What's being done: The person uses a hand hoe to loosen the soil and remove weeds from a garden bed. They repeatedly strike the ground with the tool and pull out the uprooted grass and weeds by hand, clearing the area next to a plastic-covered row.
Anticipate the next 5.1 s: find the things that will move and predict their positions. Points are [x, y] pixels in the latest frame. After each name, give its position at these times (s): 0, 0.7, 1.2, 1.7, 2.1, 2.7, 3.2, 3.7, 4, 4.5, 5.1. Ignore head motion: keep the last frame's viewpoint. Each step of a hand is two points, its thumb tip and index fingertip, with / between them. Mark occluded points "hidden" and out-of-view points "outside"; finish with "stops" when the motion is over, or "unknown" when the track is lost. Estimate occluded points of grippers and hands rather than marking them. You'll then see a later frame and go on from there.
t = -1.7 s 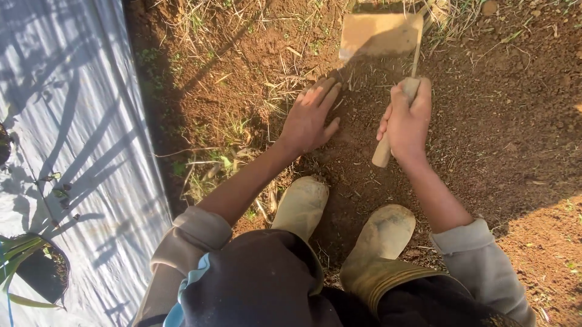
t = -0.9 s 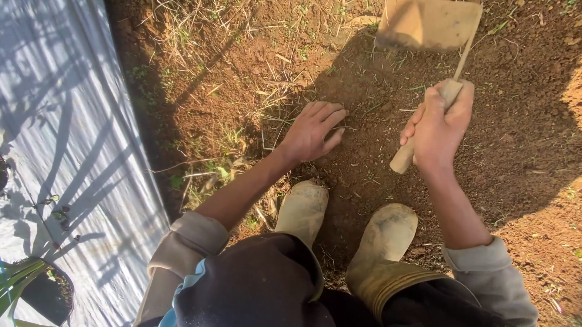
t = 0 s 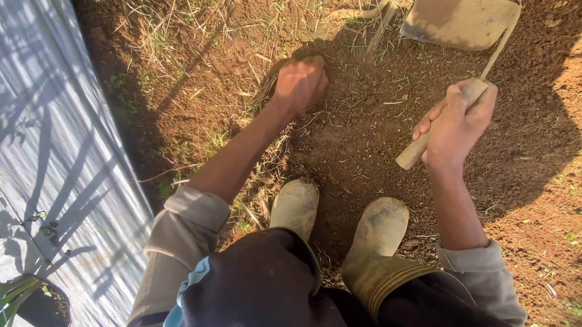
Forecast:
hand hoe with wooden handle: [468, 25] [479, 58] [504, 62] [495, 60] [469, 65] [417, 110] [484, 70] [479, 70] stops
long curved dry stalk with frayed end: [356, 14] [356, 14] [356, 14] [356, 14] [356, 14] [356, 14] [356, 14] [356, 14] [356, 14] [356, 14] [380, 11]
left hand: [322, 70]/[315, 80] [356, 106]/[358, 98] [353, 110]/[352, 111] [358, 99]/[358, 103] [363, 109]/[362, 107] [384, 146]/[406, 130] [332, 126]/[338, 119] [323, 91]/[317, 99] [337, 98]/[342, 74] [320, 123]/[326, 117] [360, 33]/[358, 23]
right hand: [455, 91]/[457, 91] [449, 131]/[451, 125] [468, 131]/[473, 124] [466, 127]/[473, 119] [454, 128]/[457, 121] [410, 164]/[409, 159] [468, 133]/[473, 129] [463, 132]/[467, 130] [461, 133]/[465, 130] [455, 138]/[456, 136] [453, 141]/[454, 137]

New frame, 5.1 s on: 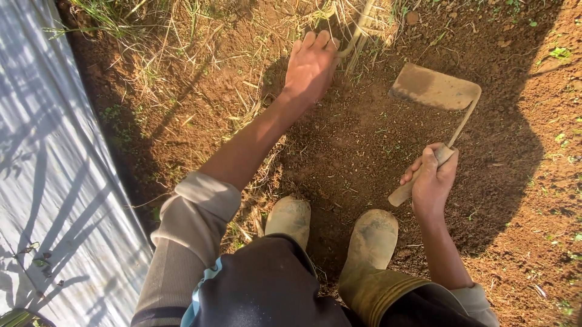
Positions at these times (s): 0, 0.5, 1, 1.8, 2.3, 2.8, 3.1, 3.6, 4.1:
hand hoe with wooden handle: [444, 90] [443, 89] [453, 47] [466, 23] [366, 78] [447, 11] [471, 3] [427, 35] [369, 94]
long curved dry stalk with frayed end: [356, 36] [325, 74] [309, 128] [314, 128] [301, 131] stops
short straight dry stalk: [357, 53] [357, 53] [357, 53] [357, 53] [348, 126] [344, 128] [344, 128] [344, 128] hidden
left hand: [338, 57]/[336, 48] [270, 115]/[281, 116] [298, 126]/[301, 109] [319, 122]/[320, 112] [339, 122]/[353, 95] [346, 132]/[353, 106] stops
right hand: [429, 151]/[430, 148] [432, 151]/[434, 145] [446, 112]/[448, 111] [433, 46]/[438, 42] [370, 134]/[369, 131] [429, 80]/[432, 76] [445, 80]/[453, 76] [424, 94]/[426, 90] [380, 147]/[378, 144]

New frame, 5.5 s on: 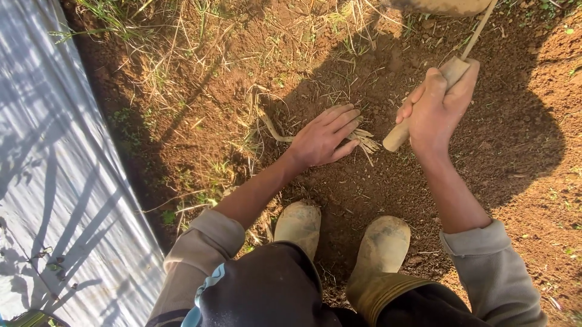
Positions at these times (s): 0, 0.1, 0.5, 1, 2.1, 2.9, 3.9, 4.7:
hand hoe with wooden handle: [450, 6] [399, 27] [397, 43] [414, 56] [455, 48] [375, 126] [352, 30] [348, 22]
long curved dry stalk with frayed end: [311, 137] [311, 137] [311, 137] [311, 137] [301, 145] [293, 146] [291, 155] [296, 153]
left hand: [360, 144]/[361, 122] [360, 143]/[361, 122] [359, 144]/[359, 123] [357, 146]/[358, 123] [339, 153]/[340, 135] [345, 154]/[372, 136] [308, 143]/[308, 127] [312, 141]/[313, 117]
right hand: [436, 73]/[438, 69] [408, 85]/[406, 82] [407, 104]/[406, 101] [423, 121]/[421, 115] [447, 111]/[445, 110] [380, 177]/[377, 174] [376, 98]/[378, 84] [368, 81]/[369, 73]

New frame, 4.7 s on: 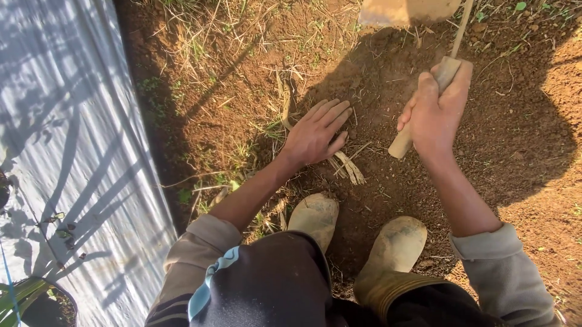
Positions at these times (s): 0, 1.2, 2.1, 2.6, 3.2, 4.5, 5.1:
hand hoe with wooden handle: [420, 11] [380, 85] outside outside outside outside outside
left hand: [346, 133]/[352, 109] [303, 71]/[307, 74] [396, 20]/[418, 7] [339, 37]/[354, 48] [359, 34]/[344, 48] [363, 32]/[351, 52] [360, 31]/[348, 58]
right hand: [429, 74]/[431, 67] [408, 129]/[408, 122] [487, 29]/[496, 18] outside [439, 36]/[447, 18] [421, 45]/[427, 25] [442, 29]/[455, 11]

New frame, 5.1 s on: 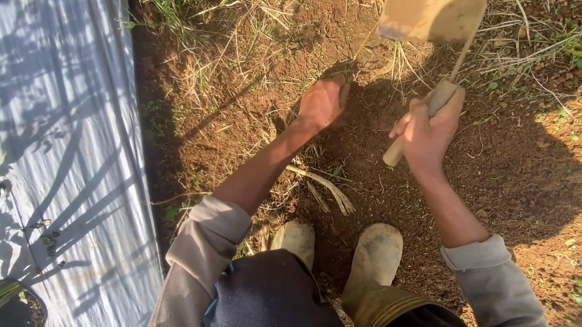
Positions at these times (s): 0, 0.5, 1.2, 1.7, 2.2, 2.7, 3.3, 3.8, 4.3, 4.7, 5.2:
hand hoe with wooden handle: [440, 19] [469, 14] [398, 48] [388, 61] [377, 99] [405, 56] [352, 98] [361, 34] [335, 103] [377, 41] [342, 95]
left hand: [349, 86]/[337, 105] [343, 85]/[336, 97] [338, 88]/[330, 107] [336, 89]/[328, 107] [334, 112]/[335, 96] [332, 142]/[325, 144] [324, 138]/[338, 112] [321, 145]/[326, 131] [317, 140]/[324, 116] [320, 144]/[321, 124] [319, 149]/[323, 133]
right hand: [415, 103]/[426, 91] [423, 97]/[435, 87] [405, 108]/[410, 97] [387, 125]/[393, 114] [382, 154]/[385, 151] [405, 121]/[412, 116] [369, 150]/[371, 145] [363, 95]/[378, 78] [351, 157]/[352, 152] [379, 105]/[385, 100] [362, 148]/[363, 144]

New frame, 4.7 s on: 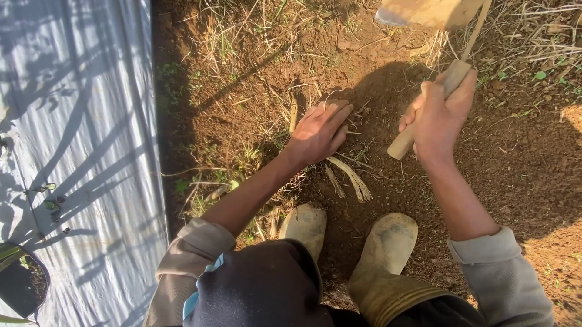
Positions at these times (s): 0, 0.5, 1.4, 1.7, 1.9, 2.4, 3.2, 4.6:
hand hoe with wooden handle: [436, 12] [383, 72] [389, 87] [578, 39] [492, 36] [452, 81] [461, 79] [523, 74]
left hand: [347, 126]/[351, 105] [345, 132]/[351, 114] [335, 140]/[357, 119] [340, 138]/[350, 117] [346, 140]/[357, 122] [359, 148]/[370, 125] [366, 146]/[382, 129] [399, 56]/[414, 28]
right hand: [425, 87]/[434, 82] [398, 133]/[399, 128] [410, 144]/[410, 139] [509, 75]/[523, 70] [471, 108]/[477, 101] [447, 149]/[450, 141] [451, 144]/[455, 136] [496, 139]/[503, 136]

